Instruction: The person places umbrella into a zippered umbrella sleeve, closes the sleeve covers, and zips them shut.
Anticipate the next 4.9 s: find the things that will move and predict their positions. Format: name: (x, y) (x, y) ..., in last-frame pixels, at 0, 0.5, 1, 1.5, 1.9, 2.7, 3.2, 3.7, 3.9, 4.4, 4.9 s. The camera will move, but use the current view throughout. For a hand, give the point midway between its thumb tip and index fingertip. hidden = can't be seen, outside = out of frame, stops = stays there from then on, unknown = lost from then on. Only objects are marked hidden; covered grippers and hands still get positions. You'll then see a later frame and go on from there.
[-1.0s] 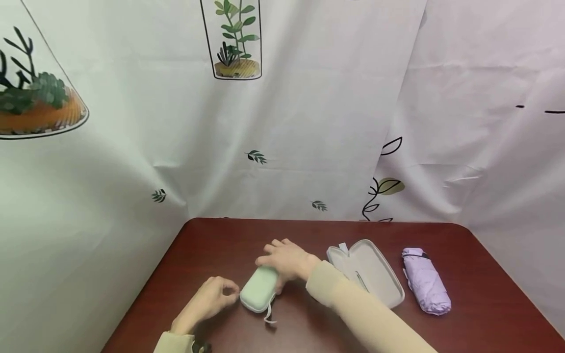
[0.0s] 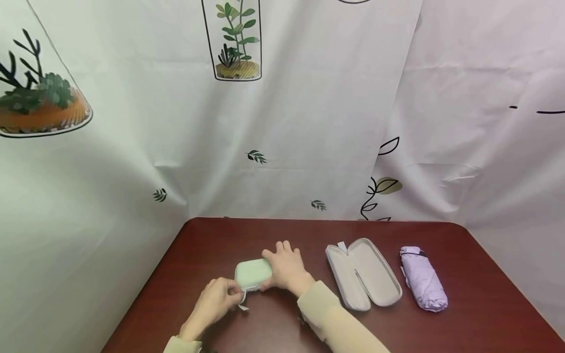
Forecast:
left hand: (236, 302) (234, 298) (234, 294) (235, 268) (251, 268) (292, 253) (318, 258) (328, 263) (331, 266) (335, 275) (334, 275)
right hand: (257, 277) (257, 276) (262, 276) (270, 276) (270, 282) (318, 276) (381, 252) (408, 255) (415, 260) (416, 270) (417, 269)

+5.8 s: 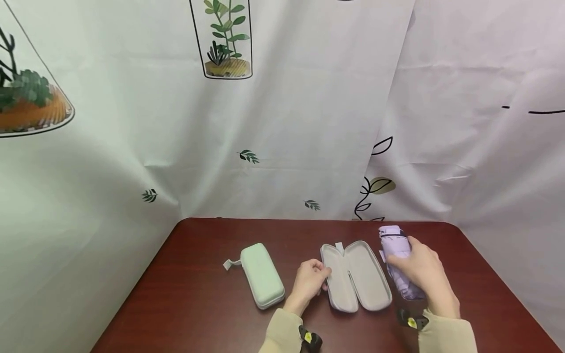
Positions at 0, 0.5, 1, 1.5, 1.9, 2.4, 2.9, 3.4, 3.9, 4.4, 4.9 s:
purple zippered case: (356, 277) (356, 277) (355, 277) (355, 276) (356, 276) (357, 275) (358, 274) (359, 274) (364, 272) (369, 272) (372, 273)
folded purple umbrella: (402, 263) (375, 270) (369, 277) (370, 277) (370, 277) (372, 276) (372, 276) (372, 276) (372, 276) (372, 276) hidden
left hand: (326, 275) (327, 274) (326, 274) (325, 273) (325, 274) (326, 273) (326, 272) (327, 267) (333, 255) (355, 258) (365, 265)
right hand: (400, 250) (371, 256) (359, 270) (361, 267) (363, 267) (380, 258) (382, 268) stops

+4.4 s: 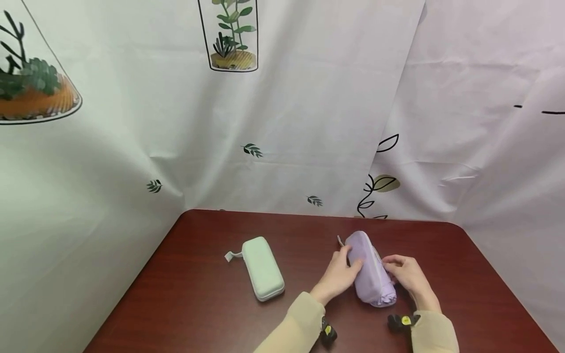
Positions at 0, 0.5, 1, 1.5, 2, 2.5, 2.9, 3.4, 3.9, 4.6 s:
purple zippered case: (370, 270) (372, 271) (373, 273) (372, 273) (372, 272) (372, 273) (376, 276) (372, 283) (371, 284) (364, 275)
left hand: (356, 255) (366, 263) (368, 264) (367, 265) (350, 267) (349, 272) (351, 273) (353, 270) (351, 274) (331, 280)
right hand: (382, 268) (384, 266) (384, 266) (375, 260) (374, 257) (367, 262) (375, 268) (373, 287) (374, 291) (366, 281)

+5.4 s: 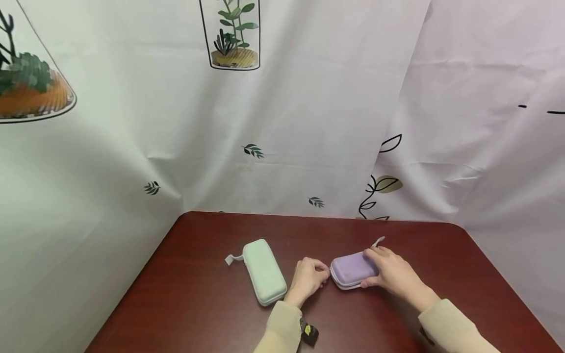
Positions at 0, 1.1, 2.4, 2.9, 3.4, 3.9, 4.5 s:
left hand: (326, 276) (340, 288) (337, 281) (342, 288) (336, 296) (333, 298) (331, 293)
right hand: (361, 275) (354, 269) (354, 274) (346, 270) (343, 265) (352, 268) (362, 285)

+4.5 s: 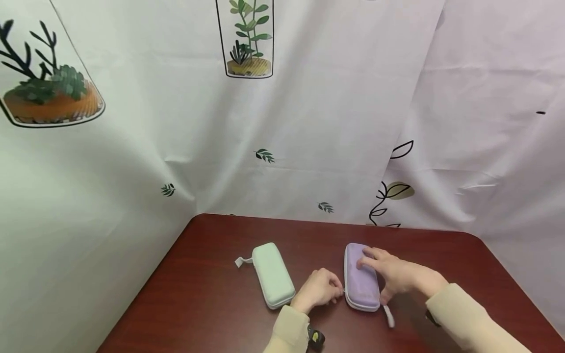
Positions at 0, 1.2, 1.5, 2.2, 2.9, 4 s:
left hand: (340, 297) (331, 288) (328, 285) stops
right hand: (371, 291) (361, 291) (358, 288) (353, 280) (365, 283) (359, 281)

